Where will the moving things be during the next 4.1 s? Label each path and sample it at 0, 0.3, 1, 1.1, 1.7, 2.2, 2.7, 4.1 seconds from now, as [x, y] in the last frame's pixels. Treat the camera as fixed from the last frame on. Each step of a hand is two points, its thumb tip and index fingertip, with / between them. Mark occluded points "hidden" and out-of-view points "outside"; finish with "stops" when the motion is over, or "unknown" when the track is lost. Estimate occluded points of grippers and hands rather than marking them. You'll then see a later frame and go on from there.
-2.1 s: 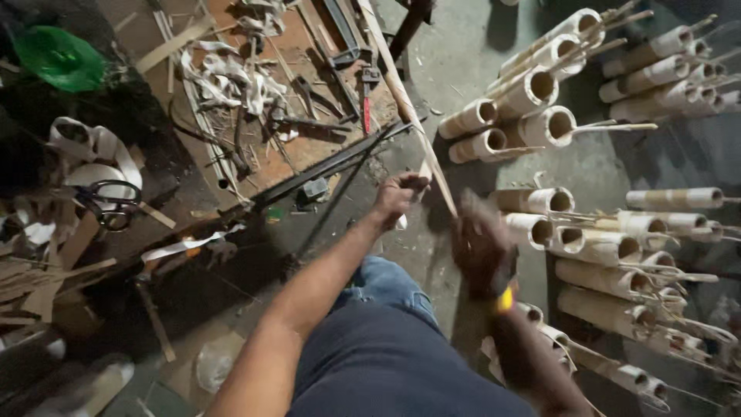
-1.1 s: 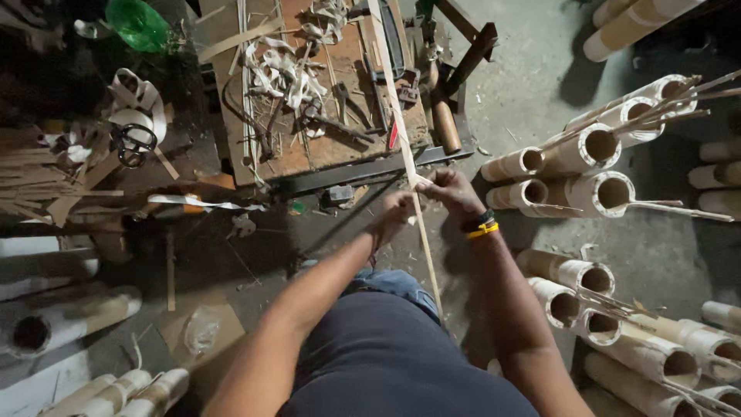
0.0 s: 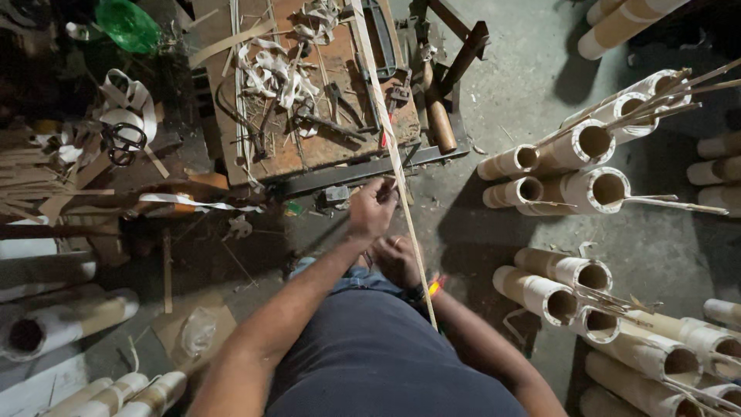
long tape-wrapped strip: [395, 156] [395, 155] [393, 153] [392, 154] [389, 168] [389, 168] [385, 173] [391, 180]
white cloth tape: [387, 226] [379, 245] [389, 194] [388, 197] [419, 235] [455, 231] [367, 260] [390, 228]
left hand: [396, 192]/[395, 187] [395, 186]/[397, 185] [388, 199]/[386, 200] [386, 206]/[383, 209] [440, 262]/[422, 262] [489, 270]/[468, 260] [399, 210]/[402, 208] [391, 244]/[383, 250]
right hand: [376, 250]/[375, 242] [382, 283]/[377, 273] [404, 176]/[399, 180] [405, 176]/[400, 180] [406, 210]/[403, 198] [426, 217]/[409, 214] [400, 222]/[381, 238] [410, 220]/[405, 217]

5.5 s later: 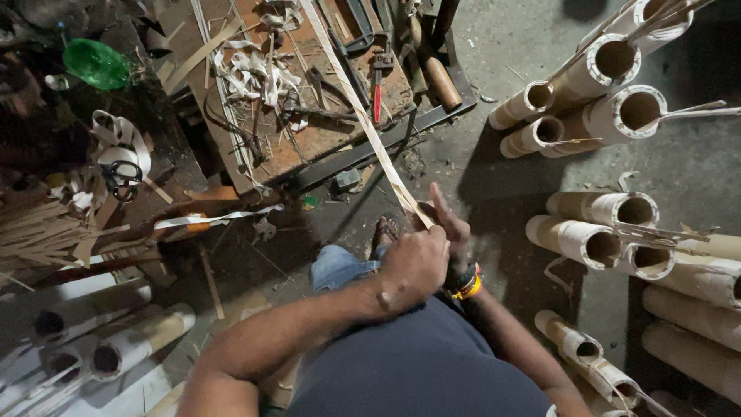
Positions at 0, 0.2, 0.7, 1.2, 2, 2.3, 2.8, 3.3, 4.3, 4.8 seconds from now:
long tape-wrapped strip: [384, 162] [384, 162] [381, 159] [366, 126] [395, 175] [394, 175] [400, 179] [398, 182] [396, 189] [397, 192]
white cloth tape: [424, 219] [423, 221] [433, 212] [468, 234] [409, 230] [412, 226] [418, 222] [420, 230] [412, 227] [413, 239]
left hand: [447, 242]/[435, 244] [448, 247]/[437, 246] [419, 215]/[427, 205] [394, 190]/[403, 187] [411, 241]/[416, 238] [413, 233]/[419, 240] [420, 226]/[422, 220] [408, 239]/[414, 232] [407, 237]/[413, 229] [408, 246]/[413, 238]
right hand: [418, 224]/[435, 187] [423, 219]/[441, 183] [438, 210]/[430, 195] [433, 223]/[442, 206] [416, 230]/[418, 213] [416, 214]/[408, 212] [423, 224]/[425, 223] [426, 233]/[430, 229] [415, 260]/[415, 249] [414, 260]/[405, 258]

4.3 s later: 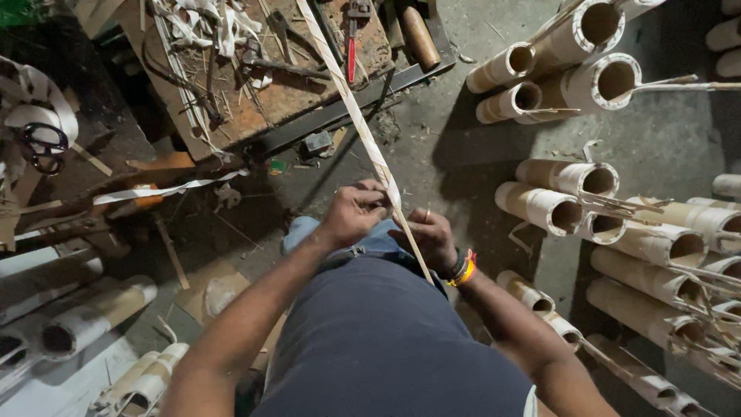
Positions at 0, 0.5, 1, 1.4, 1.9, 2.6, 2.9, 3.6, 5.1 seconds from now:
white cloth tape: [393, 202] [393, 212] [390, 214] [380, 229] [386, 234] [385, 238] [416, 238] [393, 220] [390, 226]
left hand: [388, 212]/[393, 203] [389, 221]/[393, 212] [388, 225]/[388, 212] [384, 236]/[384, 235] [384, 247]/[381, 242] [384, 247]/[378, 253] [417, 237]/[408, 236] [392, 196]/[397, 201] [391, 229]/[388, 228]
right hand: [395, 235]/[396, 224] [393, 234]/[383, 231] [410, 208]/[397, 199] [400, 208]/[395, 208] [401, 215]/[397, 208] [403, 223]/[399, 207] [398, 231]/[402, 213] [387, 221]/[381, 241] [404, 216]/[394, 217]

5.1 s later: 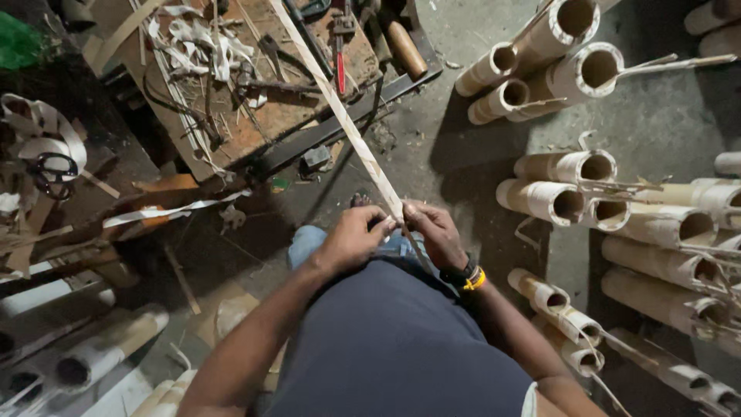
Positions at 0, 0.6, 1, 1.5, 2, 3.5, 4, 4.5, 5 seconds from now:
long tape-wrapped strip: [369, 164] [370, 169] [372, 170] [370, 175] [373, 181] [369, 186] [375, 180] [363, 163] [367, 160]
white cloth tape: [391, 221] [394, 230] [420, 220] [390, 224] [389, 243] [391, 238] [394, 223] [393, 220] [398, 234]
left hand: [393, 224]/[389, 224] [394, 238]/[390, 236] [389, 226]/[381, 233] [395, 231]/[400, 229] [387, 249]/[385, 249] [391, 238]/[387, 240] [398, 230]/[391, 238] [388, 229]/[392, 214] [391, 231]/[402, 220]
right hand: [404, 211]/[394, 213] [392, 236]/[401, 214] [402, 219]/[398, 230] [392, 239]/[392, 246] [402, 250]/[407, 222] [414, 252]/[418, 246] [397, 251]/[400, 239] [399, 241]/[400, 238] [409, 232]/[407, 246]

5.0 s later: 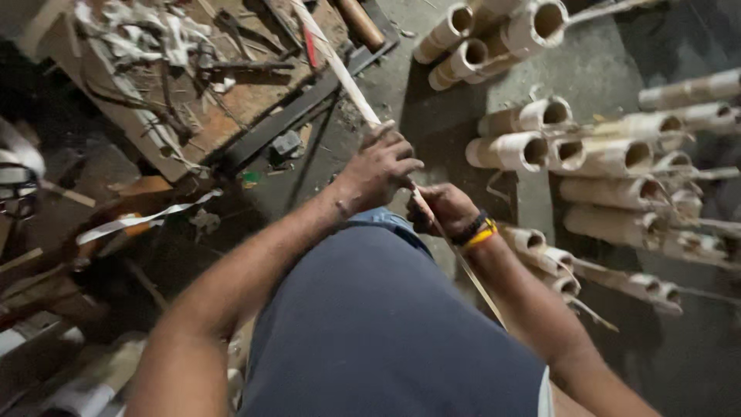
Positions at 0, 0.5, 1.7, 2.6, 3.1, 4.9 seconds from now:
long tape-wrapped strip: [370, 119] [375, 128] [383, 139] [337, 64] [338, 65] hidden
white cloth tape: [412, 189] [422, 197] [413, 191] [378, 130] [373, 131] hidden
left hand: [408, 184]/[418, 171] [406, 184]/[413, 186] [304, 177]/[273, 148] [324, 46]/[329, 54] [322, 54]/[321, 63] outside
right hand: [419, 187]/[421, 200] [429, 183]/[423, 193] [417, 194]/[410, 201] [370, 108]/[365, 114] [364, 111]/[362, 117] unknown

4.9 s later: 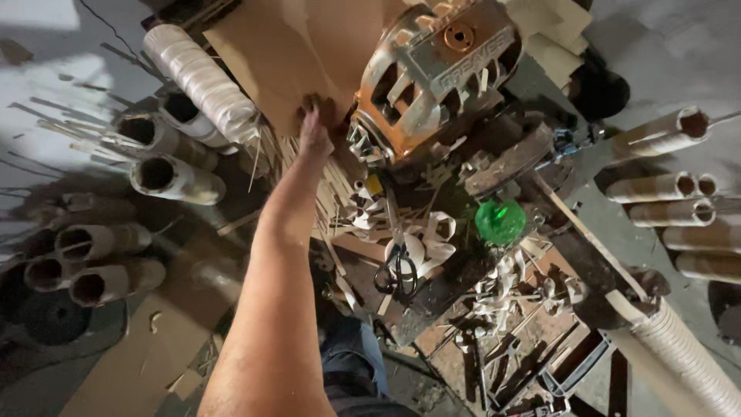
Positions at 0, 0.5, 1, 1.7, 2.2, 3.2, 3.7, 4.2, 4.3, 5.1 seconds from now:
square tan paper sheet: [295, 58] outside outside outside [527, 410] [534, 391] [539, 402] [539, 402] [539, 402] [550, 348]
left hand: [342, 125]/[330, 90] [293, 45]/[282, 8] [395, 399]/[441, 395] [519, 412]/[581, 395] [524, 367]/[562, 365] [502, 401]/[522, 391] [736, 404]/outside unknown

